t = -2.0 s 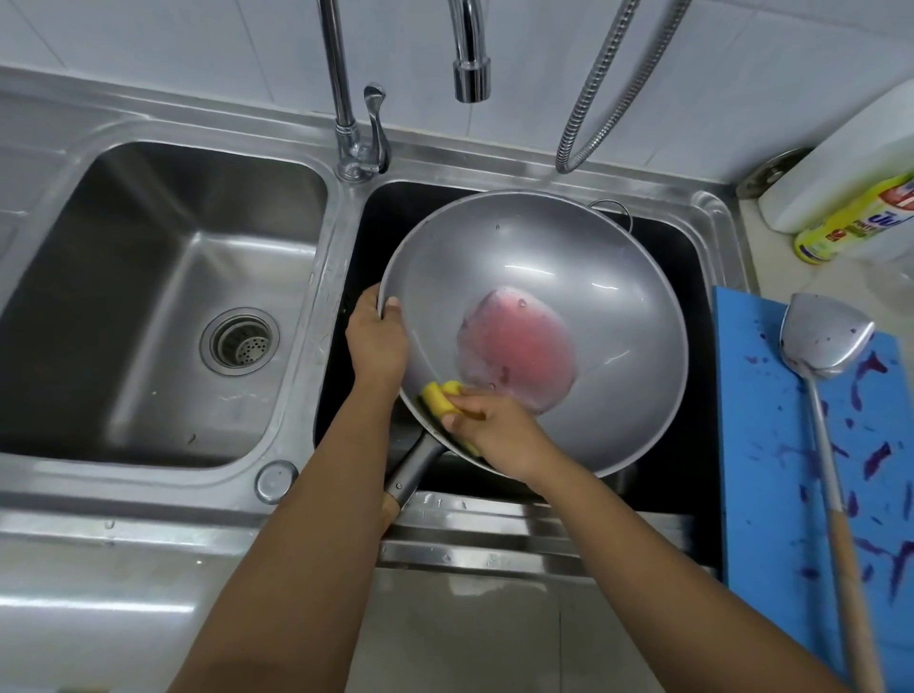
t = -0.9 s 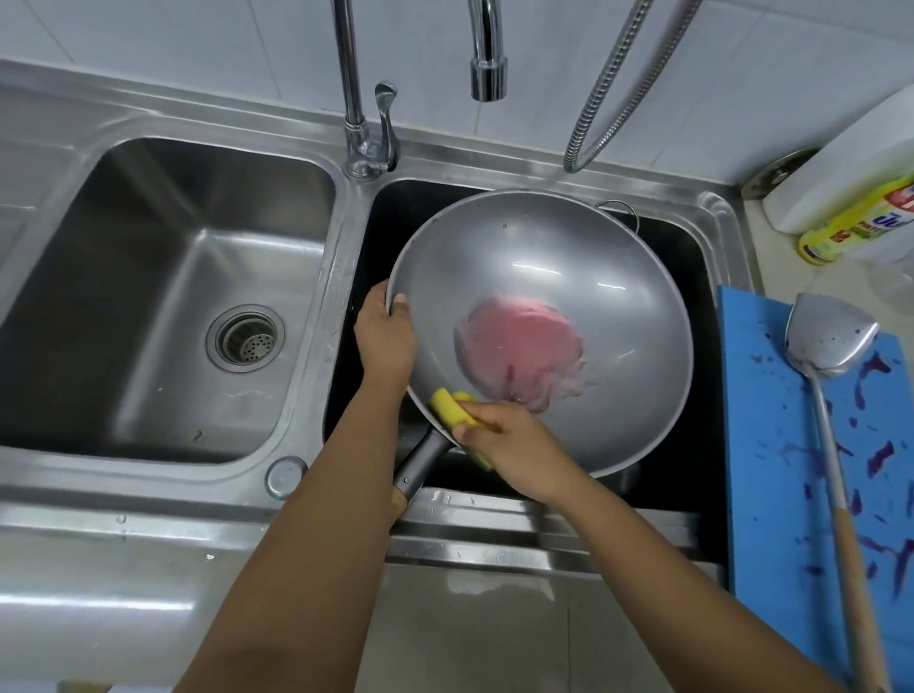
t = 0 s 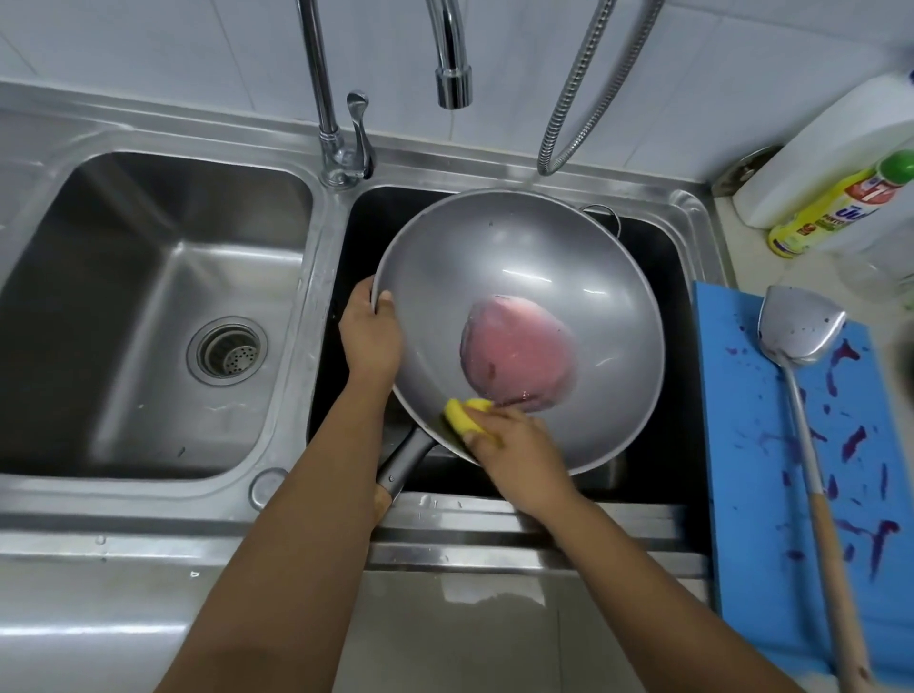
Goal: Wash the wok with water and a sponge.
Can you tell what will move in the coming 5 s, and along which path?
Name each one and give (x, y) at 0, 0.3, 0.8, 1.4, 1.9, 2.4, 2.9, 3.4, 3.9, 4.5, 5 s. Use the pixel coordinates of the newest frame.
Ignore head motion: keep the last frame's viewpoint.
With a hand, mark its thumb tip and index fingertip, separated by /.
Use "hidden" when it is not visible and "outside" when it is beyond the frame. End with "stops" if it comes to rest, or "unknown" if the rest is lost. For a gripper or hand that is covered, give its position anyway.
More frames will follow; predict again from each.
yellow sponge: (468, 417) (583, 398) (594, 372) (572, 373) (475, 423) (485, 408) (552, 377) (576, 361) (615, 360) (504, 445) (519, 422)
left hand: (383, 292)/(387, 277) (382, 293)/(385, 277) (364, 303)/(363, 285) (357, 316)/(354, 301) stops
right hand: (463, 430)/(460, 409) (579, 415)/(574, 397) (604, 397)/(586, 375) (566, 392)/(562, 376) (479, 438)/(463, 411) (483, 422)/(467, 394) (552, 391)/(543, 371) (573, 385)/(564, 363) (623, 383)/(609, 367) (518, 465)/(494, 439) (523, 443)/(512, 421)

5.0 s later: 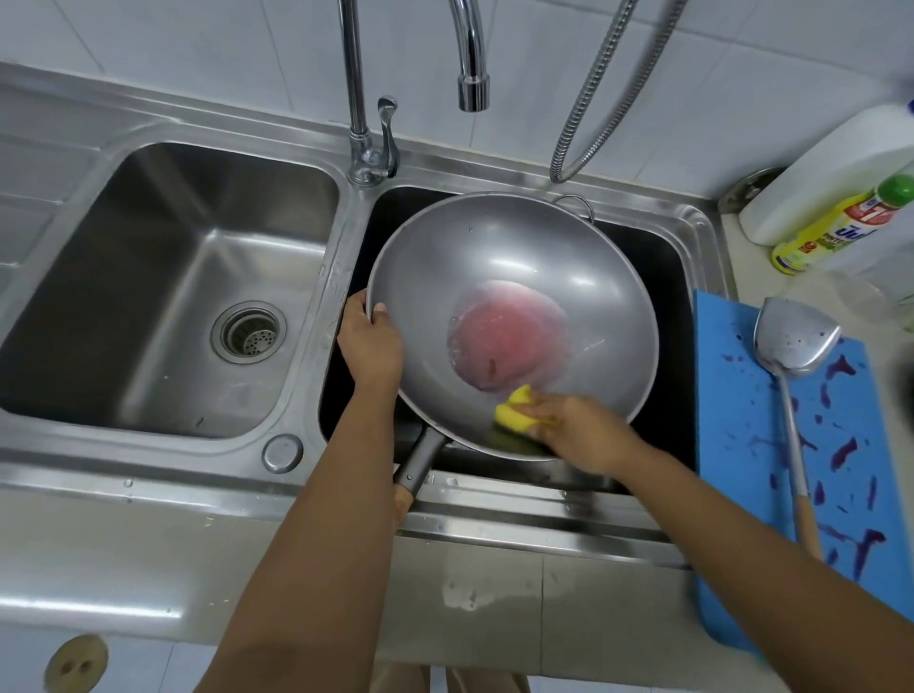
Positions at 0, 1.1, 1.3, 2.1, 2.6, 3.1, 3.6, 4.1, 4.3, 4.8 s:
yellow sponge: (518, 413) (564, 389) (539, 407) (464, 363) (424, 325) (404, 242) (511, 213) (542, 352) (583, 362) (547, 418)
right hand: (521, 433)/(512, 412) (567, 407)/(563, 391) (551, 418)/(540, 401) (482, 382)/(456, 351) (436, 356)/(417, 314) (406, 285)/(402, 233) (515, 263)/(512, 211) (535, 388)/(531, 352) (588, 387)/(574, 370) (541, 415)/(555, 428)

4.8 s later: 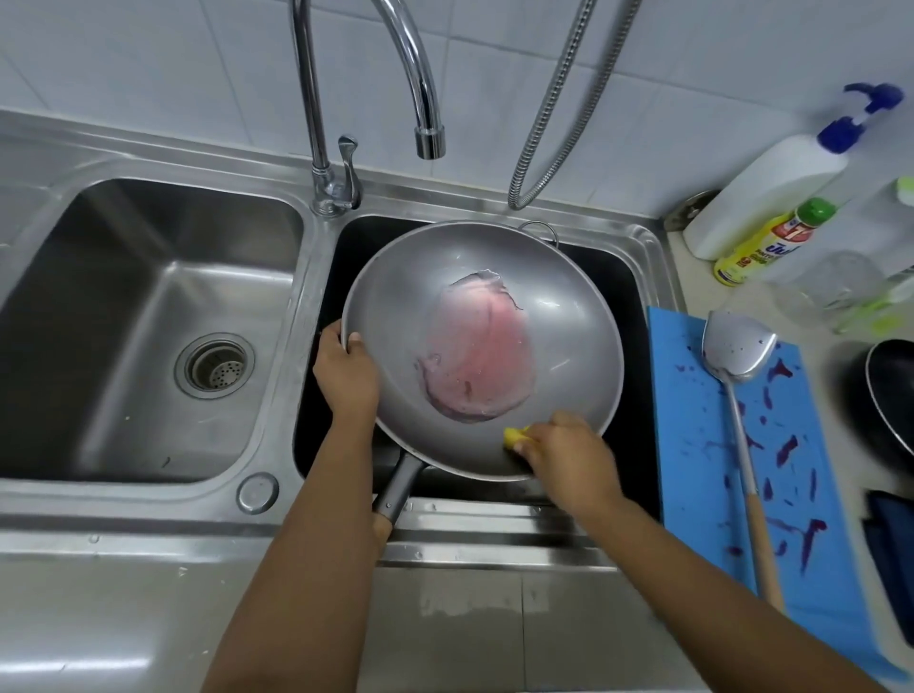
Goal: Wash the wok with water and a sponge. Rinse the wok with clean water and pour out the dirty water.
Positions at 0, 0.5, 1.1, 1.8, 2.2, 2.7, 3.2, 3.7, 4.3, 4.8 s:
steel wok with wooden handle: (483, 350) (483, 351) (483, 352) (475, 355) (473, 357) (476, 355) (490, 353) (515, 325) (552, 301) (549, 286)
yellow sponge: (518, 437) (474, 454) (519, 446) (681, 265) (690, 264) (716, 277) stops
left hand: (351, 334)/(349, 321) (351, 334)/(349, 320) (351, 334)/(349, 322) (352, 336)/(344, 327) (352, 337)/(345, 328) (353, 337)/(346, 326) (360, 339)/(356, 324) (374, 351)/(387, 333) (426, 390)/(426, 358) (441, 398)/(446, 365)
right hand: (513, 434)/(527, 445) (481, 452)/(486, 469) (518, 448)/(515, 450) (701, 274)/(686, 273) (706, 287)/(691, 293) (607, 362)/(634, 323) (579, 442)/(603, 409) (637, 394)/(684, 355) (717, 326)/(770, 241) (709, 293)/(768, 186)

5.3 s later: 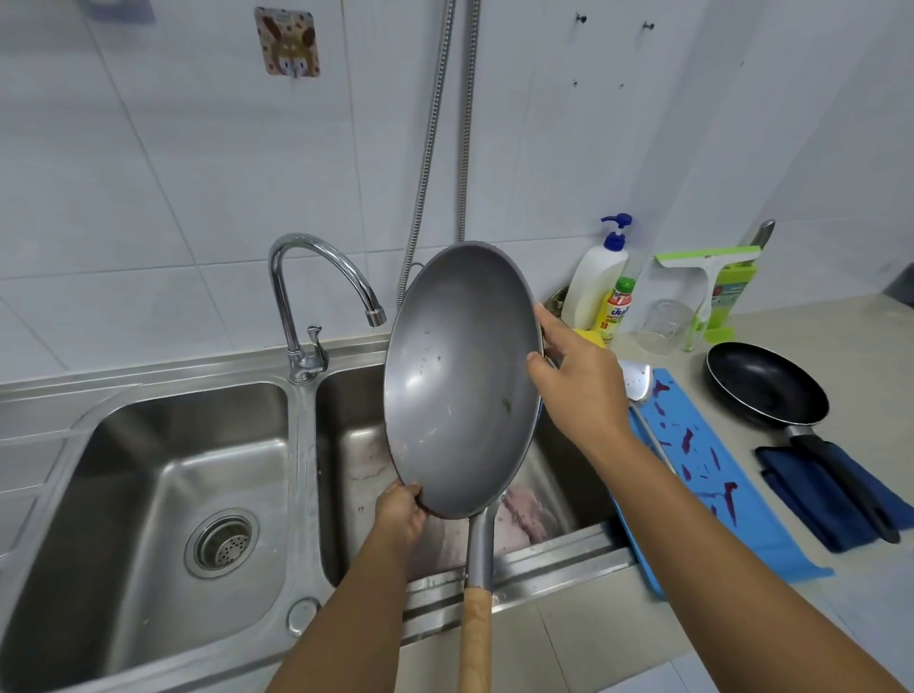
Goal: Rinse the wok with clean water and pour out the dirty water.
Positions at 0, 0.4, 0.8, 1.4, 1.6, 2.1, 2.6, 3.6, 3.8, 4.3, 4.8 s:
steel wok with wooden handle: (464, 379) (453, 400) (445, 412) (445, 419) (446, 419) (448, 421) (443, 430) stops
left hand: (418, 493)/(417, 476) (378, 483)/(361, 469) (374, 494)/(350, 480) (376, 501)/(349, 489) (383, 491)/(338, 483) (342, 384)/(322, 341) (326, 380)/(309, 339) (376, 502)/(329, 466) (382, 500)/(342, 471) (385, 508)/(346, 480) (383, 502)/(346, 478)
right hand: (538, 354)/(535, 297) (555, 394)/(561, 349) (547, 407)/(546, 376) (548, 412)/(547, 383) (534, 425)/(549, 387) (534, 450)/(555, 412) (534, 457)/(553, 420) (527, 457)/(550, 422) (511, 456)/(551, 422) (454, 520)/(521, 469) (467, 525)/(522, 473)

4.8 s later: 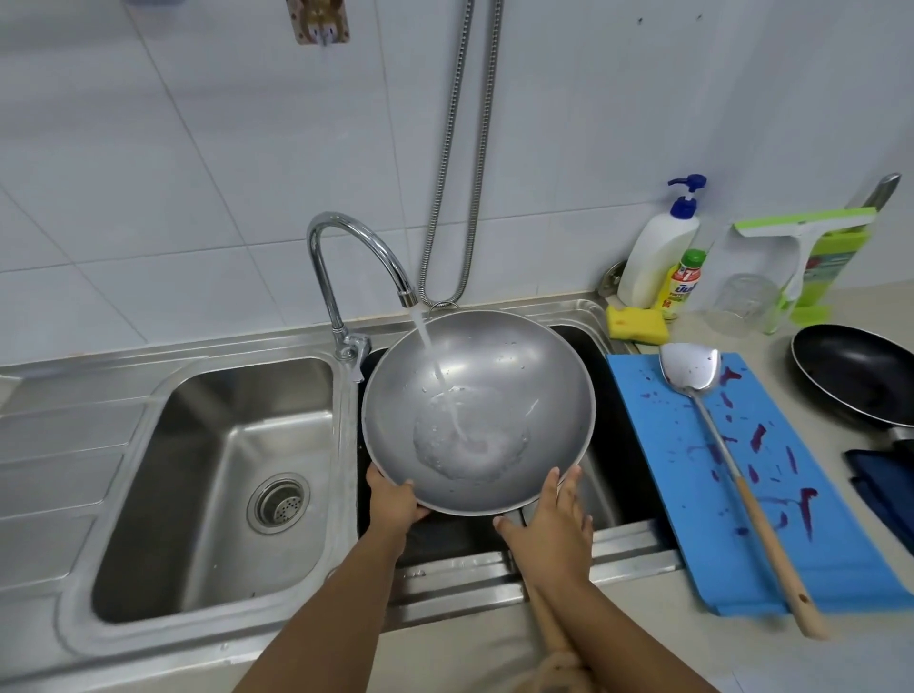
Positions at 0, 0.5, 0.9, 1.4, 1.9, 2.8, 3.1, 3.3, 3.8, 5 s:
chrome faucet lever: (358, 360) (358, 360) (358, 360) (358, 360) (358, 360) (358, 360) (358, 360) (358, 360) (358, 360) (365, 322)
left hand: (418, 482)/(384, 455) (416, 484)/(384, 455) (416, 486)/(386, 457) (417, 485)/(387, 457) (419, 486)/(389, 457) (419, 486)/(389, 458) (417, 486)/(388, 459) (419, 485)/(391, 458) (405, 469)/(379, 447) (355, 305)/(354, 296)

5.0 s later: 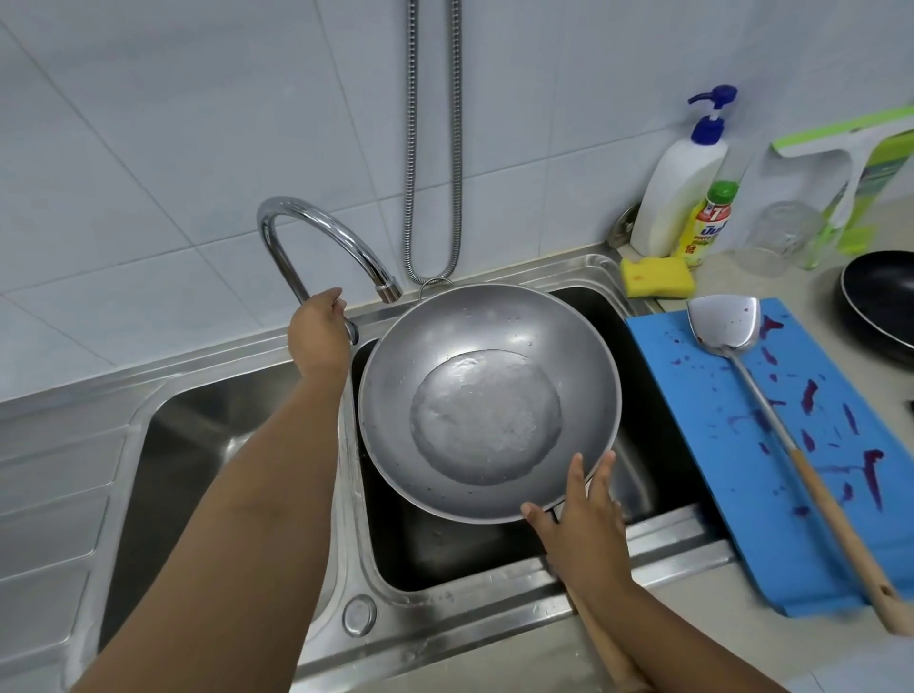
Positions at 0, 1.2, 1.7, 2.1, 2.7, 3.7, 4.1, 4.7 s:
left hand: (332, 301)/(331, 288) (419, 485)/(394, 471) (419, 485)/(393, 473) (418, 484)/(400, 472) (419, 485)/(398, 472) (417, 484)/(395, 473) (413, 477)/(392, 470) (413, 478)/(391, 472)
right hand: (524, 499)/(578, 448) (482, 400)/(498, 365) (465, 402)/(480, 365) (560, 413)/(566, 369) (516, 415)/(530, 374) (499, 374)/(513, 340) (425, 457)/(428, 423) (506, 464)/(514, 429)

